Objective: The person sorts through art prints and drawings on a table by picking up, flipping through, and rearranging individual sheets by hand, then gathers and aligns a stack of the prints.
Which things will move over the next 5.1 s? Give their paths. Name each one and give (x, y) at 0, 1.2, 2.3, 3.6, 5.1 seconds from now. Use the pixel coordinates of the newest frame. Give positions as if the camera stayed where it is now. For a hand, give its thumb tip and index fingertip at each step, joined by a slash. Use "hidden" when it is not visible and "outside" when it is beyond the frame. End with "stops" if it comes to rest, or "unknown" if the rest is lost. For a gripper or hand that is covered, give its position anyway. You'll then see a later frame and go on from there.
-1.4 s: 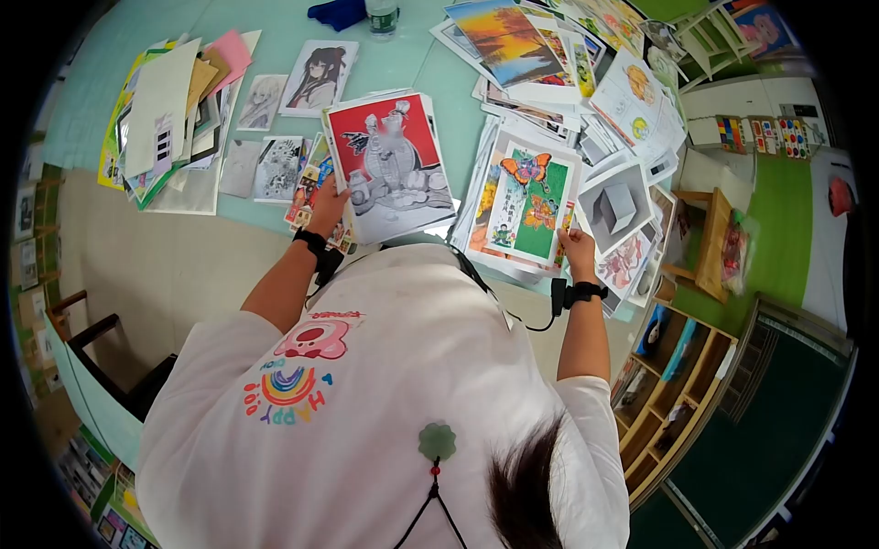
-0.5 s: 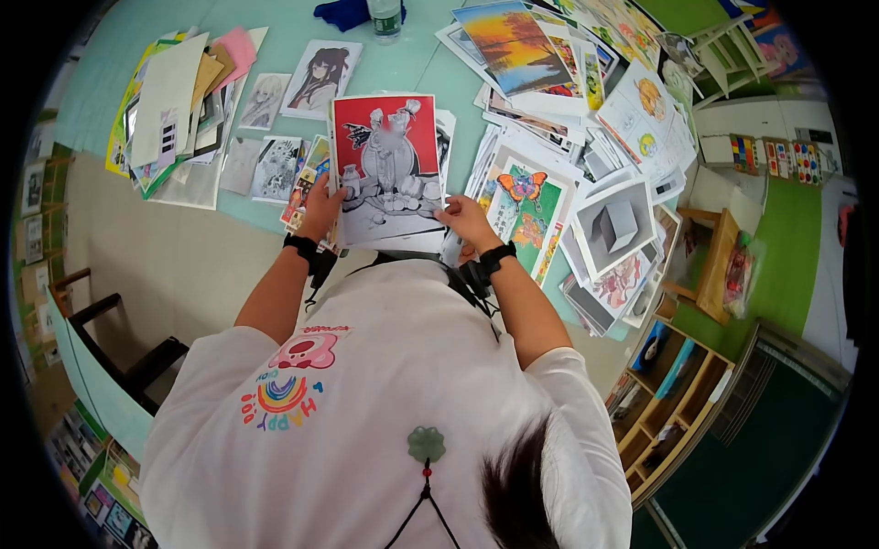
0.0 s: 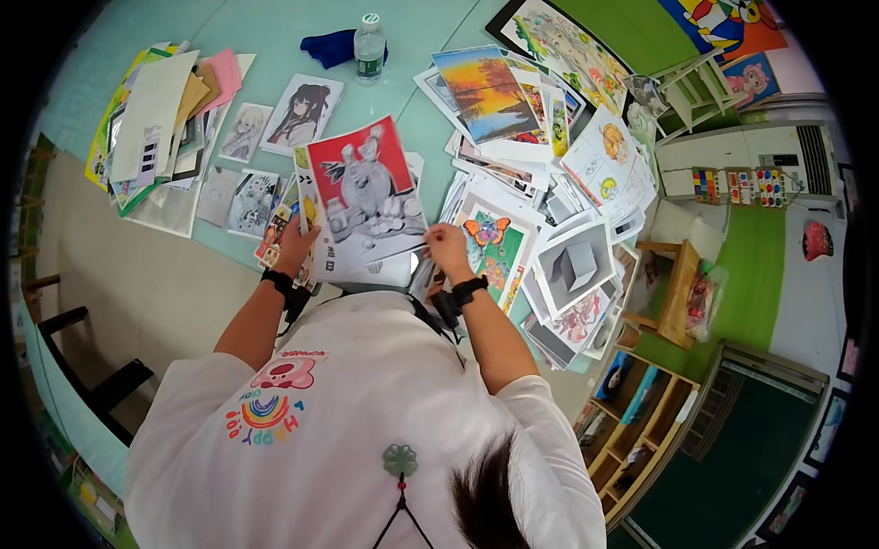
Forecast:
still-life print with red background: (367, 195) (458, 92) stops
black-and-white seated figure sketch: (330, 258) (370, 214) (409, 252) (484, 142) (459, 60)
left hand: (318, 227)/(315, 216) (322, 231)/(316, 225) (313, 242)/(312, 235) (319, 252)/(313, 237) (322, 253)/(303, 234)
right hand: (426, 233)/(427, 233) (400, 244)/(410, 242) (419, 218)/(398, 199) (509, 197)/(514, 193) (409, 248)/(415, 243)

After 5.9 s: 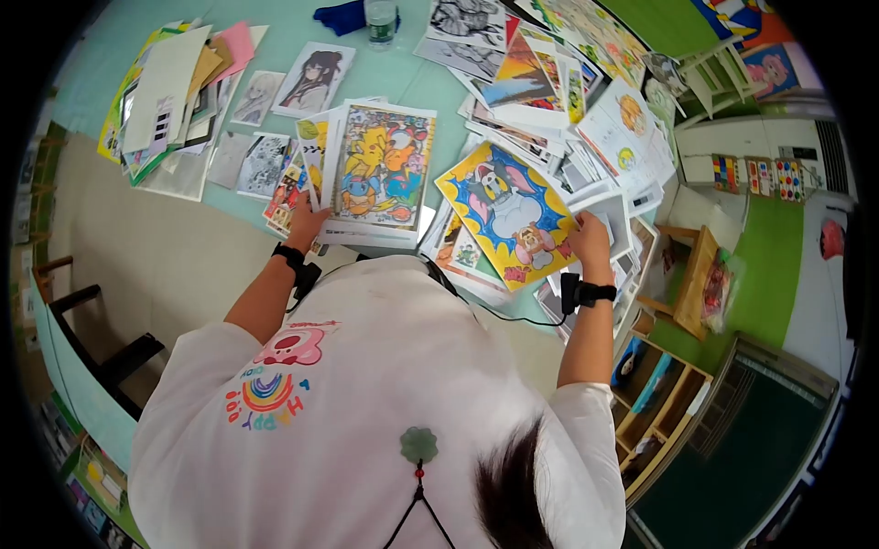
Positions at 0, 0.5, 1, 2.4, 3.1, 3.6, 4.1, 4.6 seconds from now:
yellow Tom and Jerry print: (508, 213) (504, 223) (513, 233) (505, 218) (492, 210) stops
colorful Pokemon print: (383, 167) (384, 167) (388, 167) (389, 169) (392, 163) (381, 145) (411, 153) (528, 220)
left hand: (329, 211)/(317, 193) (328, 211)/(318, 194) (332, 211)/(322, 194) (332, 212)/(323, 193) (338, 206)/(326, 191) (327, 195)/(326, 182) (344, 197)/(346, 183) (334, 197)/(331, 187)
right hand: (573, 230)/(575, 222) (512, 277)/(526, 268) (540, 274)/(545, 265) (509, 282)/(528, 280) (474, 234)/(490, 214) (420, 195)/(431, 197) (442, 213)/(453, 218) (594, 207)/(593, 206)

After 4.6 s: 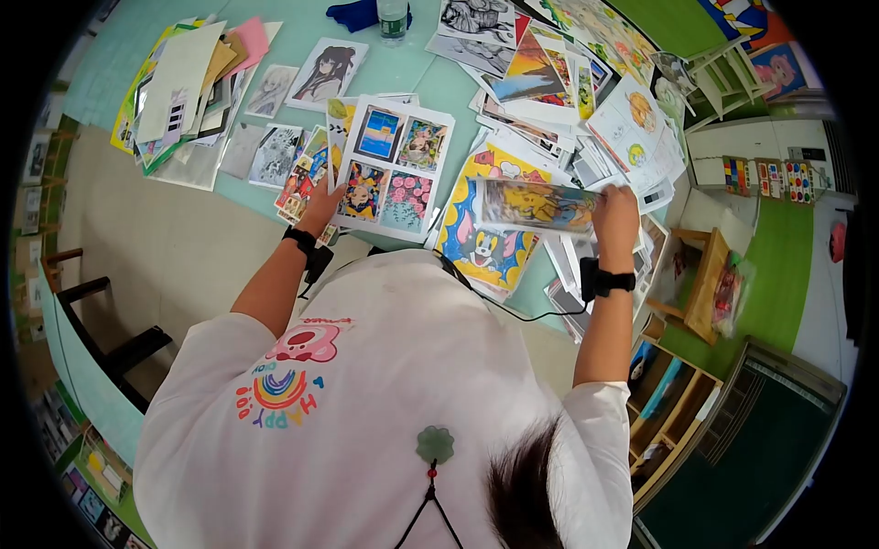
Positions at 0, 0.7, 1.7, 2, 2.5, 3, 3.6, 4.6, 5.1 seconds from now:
colorful Pokemon print: (538, 206) (490, 231) (484, 238) stops
four-picture sheet with blue window and pink flowers: (391, 167) (395, 170) (405, 165) (400, 166) (437, 148) (499, 173) (508, 154) (528, 161) hidden
four-picture sheet with green landscapes: hidden hidden hidden hidden (373, 166) (392, 169) (384, 164) (383, 164) (527, 153)
left hand: (345, 186)/(343, 177) (342, 210)/(331, 185) (350, 202)/(343, 188) (342, 202)/(338, 193) (343, 203)/(338, 195) (342, 204)/(337, 198) (332, 190)/(324, 187) (307, 167)/(309, 159) (304, 188)/(304, 181)
right hand: (604, 198)/(604, 196) (506, 180)/(505, 178) (438, 204)/(449, 191) (431, 205)/(438, 201) (490, 184)/(494, 179) (541, 162)/(539, 145) (465, 181)/(455, 161) (465, 153)/(455, 139) (565, 184)/(563, 185)

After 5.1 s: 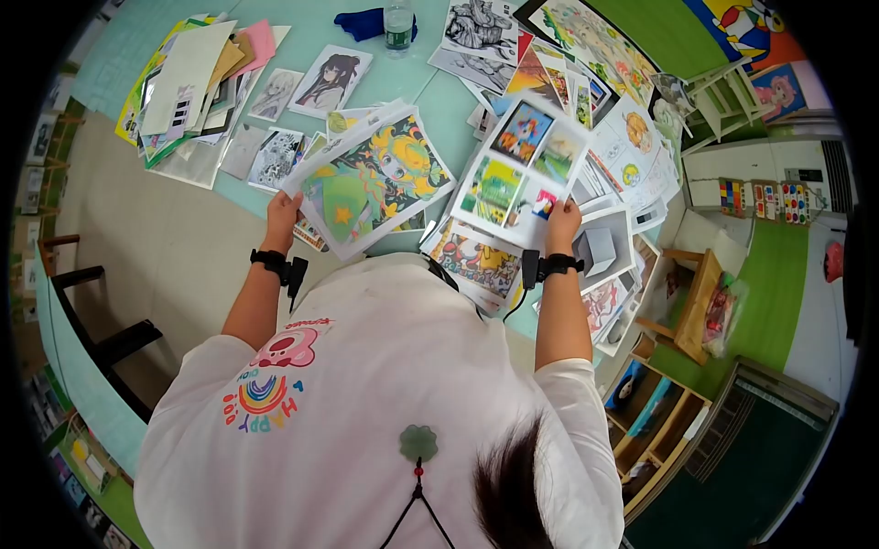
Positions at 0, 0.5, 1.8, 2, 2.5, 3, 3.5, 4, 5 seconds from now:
four-picture sheet with green landscapes: (522, 170) (517, 181) (516, 185) (528, 186) (526, 187) (528, 189) (574, 112) (578, 49) (586, 96)
print of girl in green dress: (374, 183) (375, 187) (384, 193) (383, 195) (386, 205) (384, 201) (382, 190) (383, 189) (437, 175)
left hand: (301, 193)/(302, 186) (307, 204)/(307, 196) (319, 219)/(320, 214) (320, 224)/(320, 219) (330, 240)/(328, 234) (328, 236)/(327, 232) (315, 203)/(308, 192) (319, 204)/(318, 204) (376, 200)/(377, 194)
right hand: (557, 201)/(556, 203) (533, 207)/(547, 210) (468, 240)/(493, 207) (474, 231)/(495, 208) (471, 228)/(481, 197) (452, 209)/(482, 182) (564, 168)/(565, 164) (561, 78)/(559, 65) (463, 207)/(473, 211)

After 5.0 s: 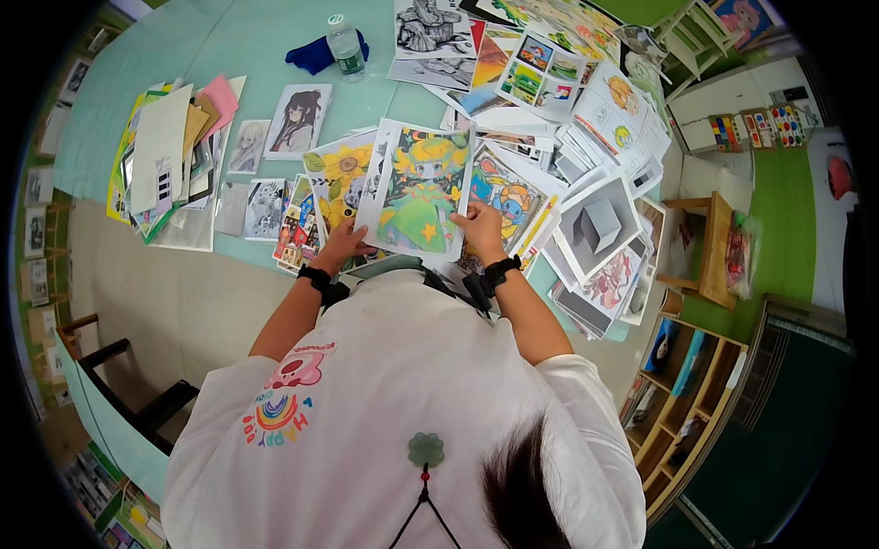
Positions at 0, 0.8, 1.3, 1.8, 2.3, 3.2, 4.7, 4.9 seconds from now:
print of girl in green dress: (422, 189) (488, 223) (458, 234) (509, 234) (505, 243) (452, 258) stops
pink and yellow flower print: hidden hidden hidden (424, 200) (413, 196) (493, 125) (504, 73) (504, 73)
blue lily print: hidden (399, 194) (386, 193) (377, 184) (357, 178) (355, 191) (393, 204) (434, 172)
black and pink cat-girl print: hidden hidden hidden hidden hidden hidden (346, 182) (371, 197)
left hand: (368, 229)/(368, 222) (354, 238)/(355, 223) (365, 236)/(364, 224) (368, 237)/(365, 222) (347, 234)/(345, 218) (332, 244)/(330, 229) (349, 245)/(345, 228) (346, 247)/(340, 230)
right hand: (454, 216)/(465, 218) (515, 241)/(517, 242) (487, 239)/(485, 230) (539, 258)/(541, 259) (535, 250)/(542, 252) (525, 171)/(526, 173) (458, 214)/(462, 214) (498, 184)/(501, 182)

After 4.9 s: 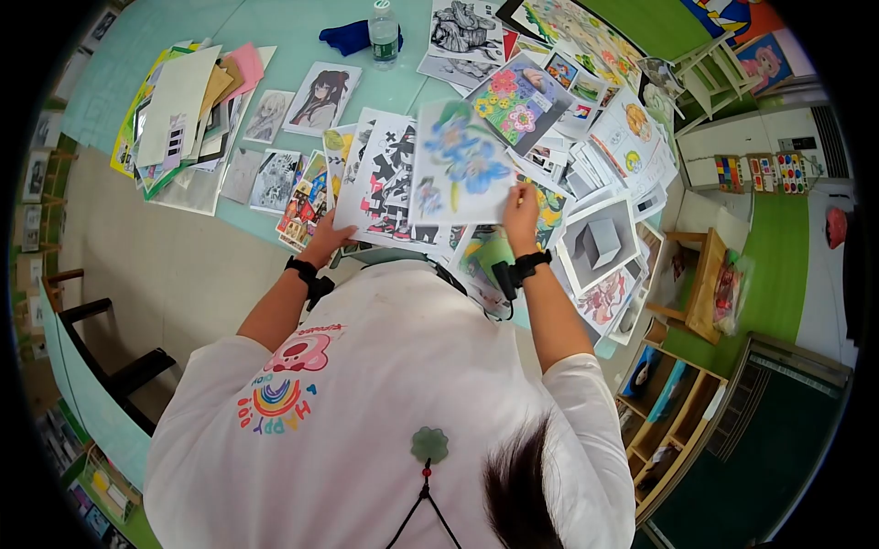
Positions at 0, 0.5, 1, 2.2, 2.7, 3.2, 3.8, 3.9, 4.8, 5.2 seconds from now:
blue lily print: (464, 162) (523, 114) (502, 115) stops
black and pink cat-girl print: (387, 183) (403, 181) (407, 180) (477, 180) (510, 230) (505, 228) (494, 279) stops
gray figure sketch with round baskets: hidden hidden hidden (388, 172) (405, 177) (412, 179) (431, 218) (437, 218) (480, 186) (480, 170)
black-and-white basket sketch: hidden hidden hidden hidden hidden hidden (443, 160) (436, 153) (381, 175) (355, 166)
left hand: (355, 228)/(351, 211) (354, 228)/(349, 212) (353, 231)/(351, 218) (355, 226)/(354, 216) (358, 228)/(357, 220) (357, 229)/(356, 220) (355, 196)/(354, 195) (350, 193)/(349, 195) (334, 216)/(333, 204) (280, 162)/(288, 149)
right hand: (515, 187)/(517, 185) (537, 167)/(553, 164) (461, 202)/(462, 211) (502, 231)/(509, 243) (525, 275)/(540, 276) (521, 258)/(540, 251) (505, 194)/(515, 197) (512, 193)/(522, 200) (523, 227)/(523, 227) (547, 210)/(543, 202)

